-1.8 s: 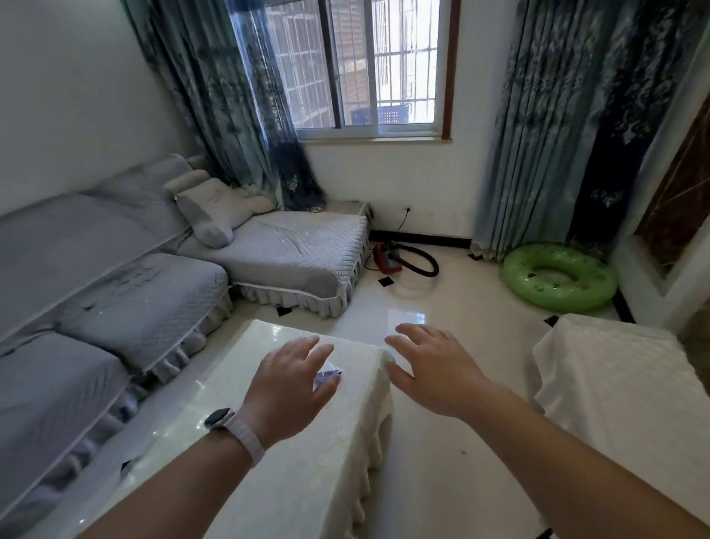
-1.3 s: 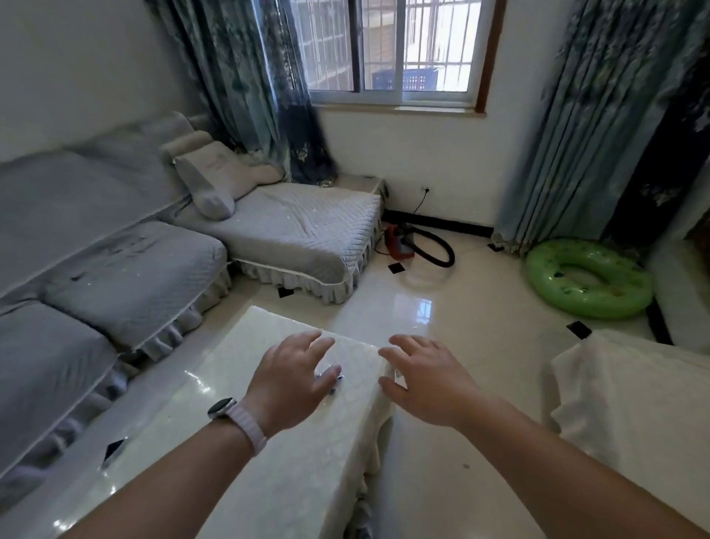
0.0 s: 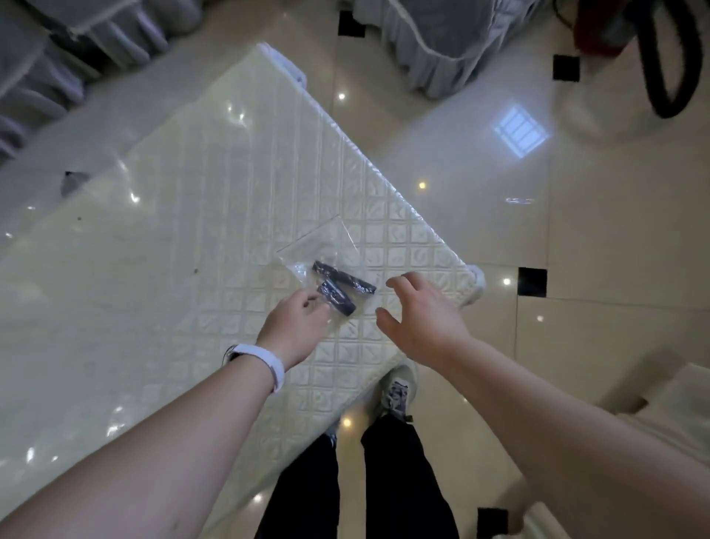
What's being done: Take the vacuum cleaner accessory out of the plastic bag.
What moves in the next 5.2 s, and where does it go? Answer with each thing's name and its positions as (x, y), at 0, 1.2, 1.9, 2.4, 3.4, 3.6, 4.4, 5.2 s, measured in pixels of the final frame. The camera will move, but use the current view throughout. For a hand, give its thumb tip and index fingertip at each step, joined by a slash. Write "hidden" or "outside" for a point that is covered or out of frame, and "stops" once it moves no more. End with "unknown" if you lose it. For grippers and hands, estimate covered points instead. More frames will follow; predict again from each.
clear plastic zip bag: (327, 264) (341, 260) (345, 157) (564, 460) hidden hidden hidden hidden
thin black nozzle tube: (344, 278) (335, 262) (288, 213) hidden hidden hidden hidden hidden
short black tapered adapter: (336, 298) (327, 287) (211, 262) (289, 495) hidden hidden hidden hidden
left hand: (325, 302)/(320, 293) (352, 292)/(344, 290) (259, 343)/(243, 297) outside unknown
right hand: (377, 306)/(388, 278) (346, 306)/(347, 301) unknown

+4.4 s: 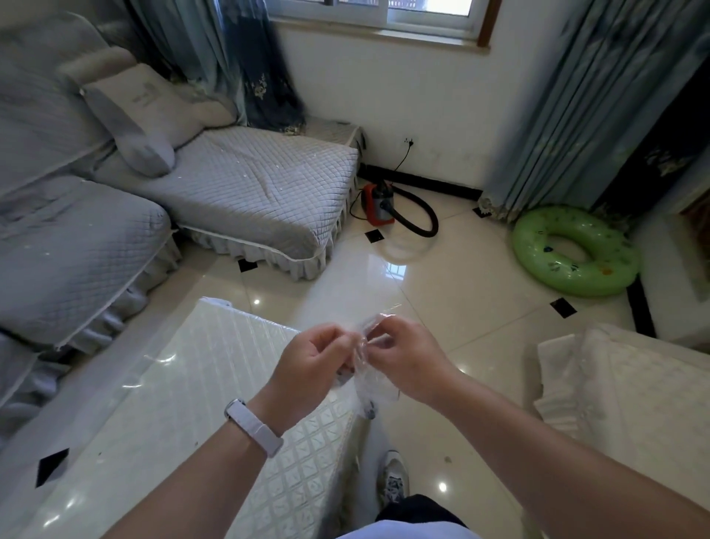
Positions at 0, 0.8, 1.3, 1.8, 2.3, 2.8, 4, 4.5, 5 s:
clear plastic zip bag: (372, 367) (414, 336) (413, 319) (392, 316) (360, 322) (341, 314) (311, 311) (308, 324) (308, 352)
thin black nozzle tube: (367, 400) (383, 368) (374, 350) (362, 345) (344, 351) (330, 337) (308, 330) (322, 337) (315, 338)
short black tapered adapter: hidden (381, 333) (392, 309) (375, 304) (353, 308) (343, 307) (332, 301) (343, 305) (318, 312)
left hand: (355, 334)/(351, 359) (373, 310)/(400, 320) (391, 299)/(403, 307) (378, 312)/(376, 302) (322, 292)/(335, 314) (316, 316)/(319, 321) (274, 309)/(281, 324) (292, 317)/(290, 315) (308, 351)/(308, 337)
right hand: (360, 348)/(359, 345) (423, 331)/(424, 328) (422, 320)/(420, 313) (386, 314)/(387, 309) (362, 295)/(362, 305) (346, 294)/(348, 308) (330, 286)/(351, 322) (345, 295)/(362, 321) (311, 306)/(327, 327)

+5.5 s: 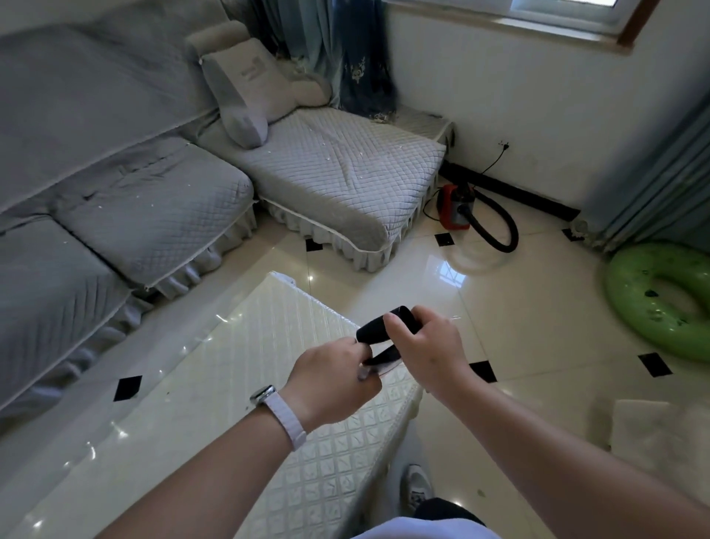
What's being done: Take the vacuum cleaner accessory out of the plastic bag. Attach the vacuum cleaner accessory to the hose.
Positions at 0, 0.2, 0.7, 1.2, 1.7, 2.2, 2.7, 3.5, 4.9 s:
clear plastic zip bag: (375, 370) (369, 357) (326, 373) (326, 393) (325, 395) hidden hidden hidden hidden
thin black nozzle tube: (380, 358) (362, 346) (316, 364) (319, 382) (323, 355) (339, 334) (384, 319) (646, 257) (598, 127)
short black tapered adapter: (386, 326) (388, 316) (345, 353) (354, 379) (358, 372) (384, 350) (432, 339) outside (665, 123)
left hand: (371, 363)/(362, 364) (359, 365)/(351, 368) (329, 376)/(321, 377) (321, 389)/(318, 398) (322, 360)/(322, 364) (343, 340)/(344, 343) (385, 331)/(383, 339) (650, 273)/(642, 275) (599, 135)/(599, 137)
right hand: (391, 316)/(404, 337) (392, 310)/(391, 323) (348, 357)/(353, 356) (351, 384)/(354, 378) (353, 377)/(357, 373) (379, 355)/(382, 352) (421, 341)/(426, 339) (701, 290)/(708, 289) (653, 124)/(657, 123)

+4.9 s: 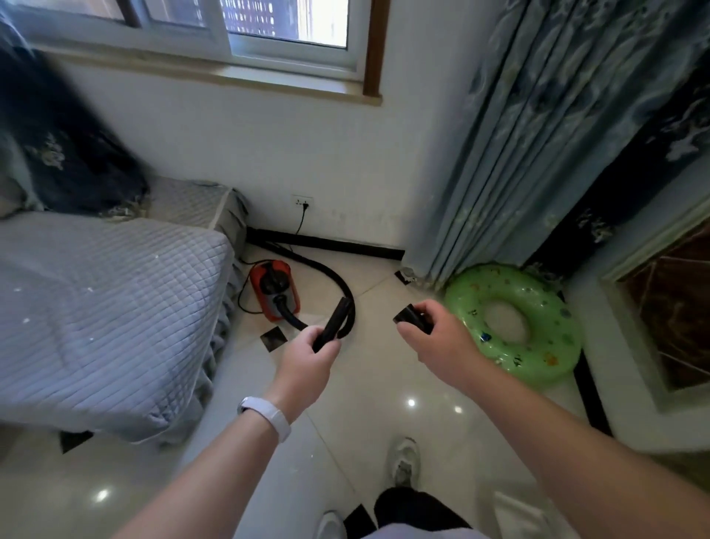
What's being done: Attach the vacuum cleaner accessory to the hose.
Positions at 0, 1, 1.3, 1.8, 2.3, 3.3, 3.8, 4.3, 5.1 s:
thin black nozzle tube: (332, 325) (327, 213) (313, 215) (311, 251) (318, 282) (325, 272) (331, 276) (328, 274) (316, 273)
short black tapered adapter: (414, 319) (372, 210) (353, 214) (347, 244) (341, 282) (344, 276) (347, 271) (347, 270) (342, 274)
left hand: (336, 341)/(337, 343) (333, 223)/(336, 225) (317, 220)/(319, 227) (315, 255)/(316, 258) (321, 286)/(321, 288) (327, 275)/(327, 281) (333, 276)/(331, 284) (330, 275)/(330, 279) (318, 268)/(316, 269)
right hand: (399, 323)/(404, 318) (364, 211)/(365, 212) (345, 213)/(348, 216) (340, 243)/(343, 243) (335, 283)/(337, 281) (338, 269)/(339, 273) (346, 265)/(346, 267) (347, 262)/(346, 264) (344, 267)/(343, 269)

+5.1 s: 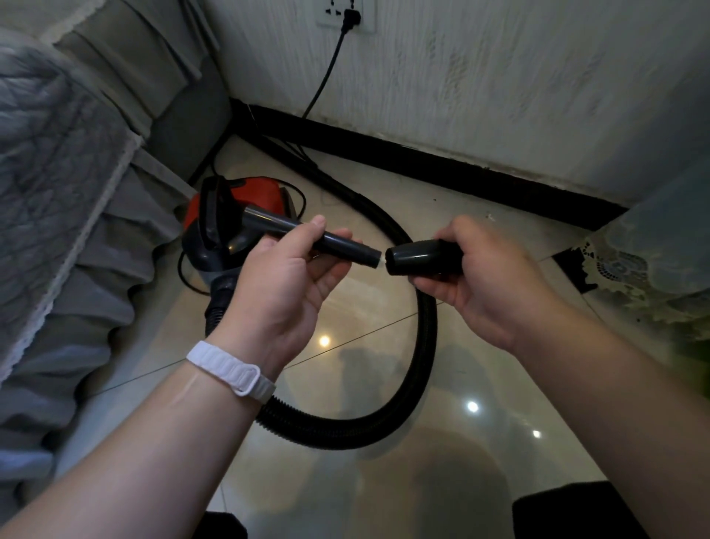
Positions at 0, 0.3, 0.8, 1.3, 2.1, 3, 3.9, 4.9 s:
thin black nozzle tube: (313, 237) (301, 232) (299, 239) (290, 246) (299, 266) (311, 249) (295, 313) (262, 317)
short black tapered adapter: (425, 259) (410, 257) (410, 259) (391, 285) (373, 311) (378, 296) (374, 311) (345, 325)
black vacuum hose with wand: (427, 311) (427, 311) (427, 311) (427, 311) (427, 311) (427, 311) (427, 311) (423, 297)
left hand: (321, 218)/(319, 218) (309, 215)/(306, 215) (306, 220)/(304, 222) (301, 227)/(303, 224) (312, 217)/(303, 250) (326, 214)/(326, 241) (375, 313)/(358, 316) (352, 337)/(299, 327)
right hand: (439, 229)/(432, 237) (424, 228)/(413, 243) (425, 228)/(408, 242) (385, 257)/(381, 283) (347, 328)/(373, 337) (346, 309)/(376, 318) (360, 334)/(358, 312) (414, 319)/(431, 302)

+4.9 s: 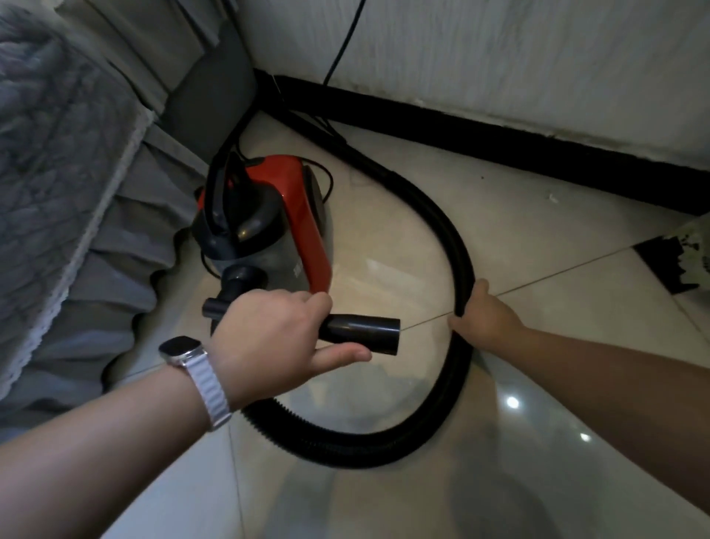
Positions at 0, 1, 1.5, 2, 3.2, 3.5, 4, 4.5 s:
thin black nozzle tube: (261, 319) hidden hidden (364, 444) hidden hidden (322, 386) hidden
short black tapered adapter: (362, 332) (423, 290) (417, 312) outside (372, 290) (394, 348) (427, 427) (344, 322)
black vacuum hose with wand: (464, 295) (467, 377) (468, 394) (410, 368) (476, 427) (459, 439) (446, 492) (512, 425)
left hand: (369, 349)/(307, 332) (398, 298)/(411, 243) (389, 327)/(407, 292) (463, 522)/(504, 477) (342, 306)/(353, 271) (359, 348)/(370, 321) (386, 406)/(409, 384) (333, 337)/(308, 341)
right hand: (451, 318)/(472, 299) (456, 412)/(463, 385) (502, 466)/(482, 404) (353, 292)/(362, 316) (453, 438)/(445, 420) (427, 332)/(406, 325) (325, 302)/(336, 333) (402, 296)/(420, 320)

